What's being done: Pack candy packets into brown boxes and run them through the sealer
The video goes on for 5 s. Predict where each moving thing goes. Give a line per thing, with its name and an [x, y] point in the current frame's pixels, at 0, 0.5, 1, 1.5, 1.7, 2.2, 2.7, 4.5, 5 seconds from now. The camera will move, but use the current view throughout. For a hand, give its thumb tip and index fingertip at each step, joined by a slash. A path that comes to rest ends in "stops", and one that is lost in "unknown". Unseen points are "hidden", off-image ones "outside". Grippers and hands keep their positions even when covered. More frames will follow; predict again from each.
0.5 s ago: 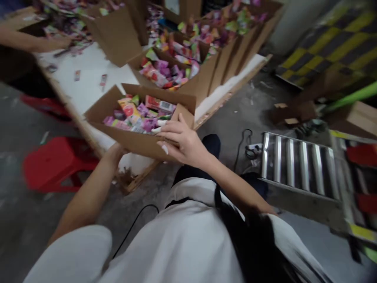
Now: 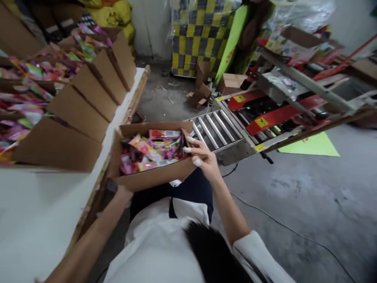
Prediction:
brown box of candy packets: [153, 155] [214, 127] [208, 133] [213, 136] [214, 135] [229, 114] hidden hidden hidden
brown box of candy packets: [41, 140] [41, 140] [41, 140] [41, 140] [41, 140] [41, 140] [41, 140] [216, 127] [215, 129]
right hand: [192, 158]/[184, 148] [239, 133]/[232, 130] [224, 131]/[231, 123] [236, 124]/[239, 115] [231, 131]/[235, 122] [200, 140]/[205, 121] [132, 139]/[126, 137] [237, 125]/[232, 119] [224, 138]/[218, 131]

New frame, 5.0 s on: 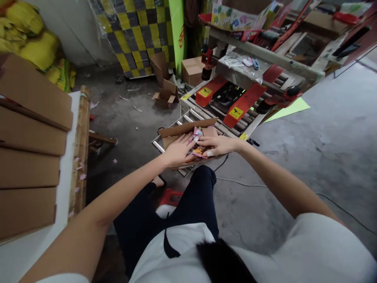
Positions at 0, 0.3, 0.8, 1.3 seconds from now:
left hand: [197, 156]/[198, 139] [196, 145]/[196, 138] [197, 144]/[194, 133] [198, 128]/[199, 125]
right hand: [202, 157]/[194, 146] [206, 157]/[195, 147] [203, 136]/[206, 123] [205, 135]/[203, 123]

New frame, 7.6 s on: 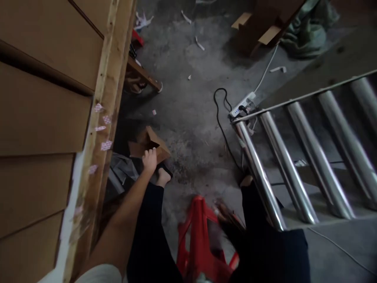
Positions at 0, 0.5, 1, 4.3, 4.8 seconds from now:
empty brown cardboard box: [150, 147] [141, 150] [139, 161] stops
brown box of candy packets: [29, 248] [29, 248] [29, 248] [269, 138] [274, 146]
red plastic stool: hidden hidden [203, 233] [217, 252] [217, 252]
left hand: [154, 156]/[154, 149] [153, 161]/[149, 156] [195, 187]/[195, 180] outside unknown

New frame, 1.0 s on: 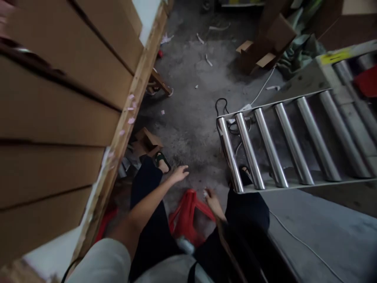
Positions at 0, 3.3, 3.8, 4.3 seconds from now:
brown box of candy packets: [41, 224] [255, 140] [259, 150] [265, 148]
red plastic stool: [188, 214] [198, 228] stops
left hand: [187, 172]/[189, 167] [311, 200]/[334, 157] [322, 206]/[342, 180] [324, 184]/[332, 158]
right hand: [203, 189]/[204, 188] outside [287, 164]/[320, 137] [365, 177]/outside

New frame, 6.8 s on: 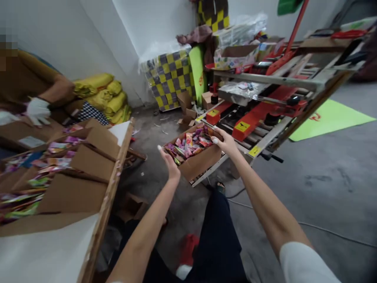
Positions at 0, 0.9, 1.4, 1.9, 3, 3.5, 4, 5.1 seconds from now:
brown box of candy packets: [193, 151] [190, 148] [193, 151] [197, 154] [214, 119] [217, 111] hidden hidden
brown box of candy packets: [53, 200] [53, 200] [53, 200] [53, 200] [53, 200] [53, 200] [53, 200] outside
right hand: [210, 137]/[211, 127] [204, 135]/[205, 133] [191, 143]/[198, 132] [190, 149]/[190, 151] [203, 128]/[205, 115] [219, 149]/[213, 140] [211, 185]/[206, 181] [53, 233]/[51, 234]

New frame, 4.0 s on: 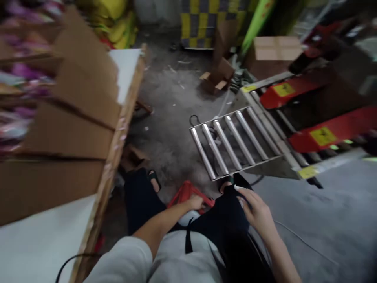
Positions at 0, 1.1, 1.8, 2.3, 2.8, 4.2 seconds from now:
brown box of candy packets: [47, 185] outside [174, 165] [256, 151] [240, 145] [248, 149]
right hand: [241, 198]/[234, 189] [28, 223]/[26, 220] [243, 189]/[238, 176] [298, 162]/[300, 141] [270, 156]/[268, 145] [240, 150]/[244, 133]

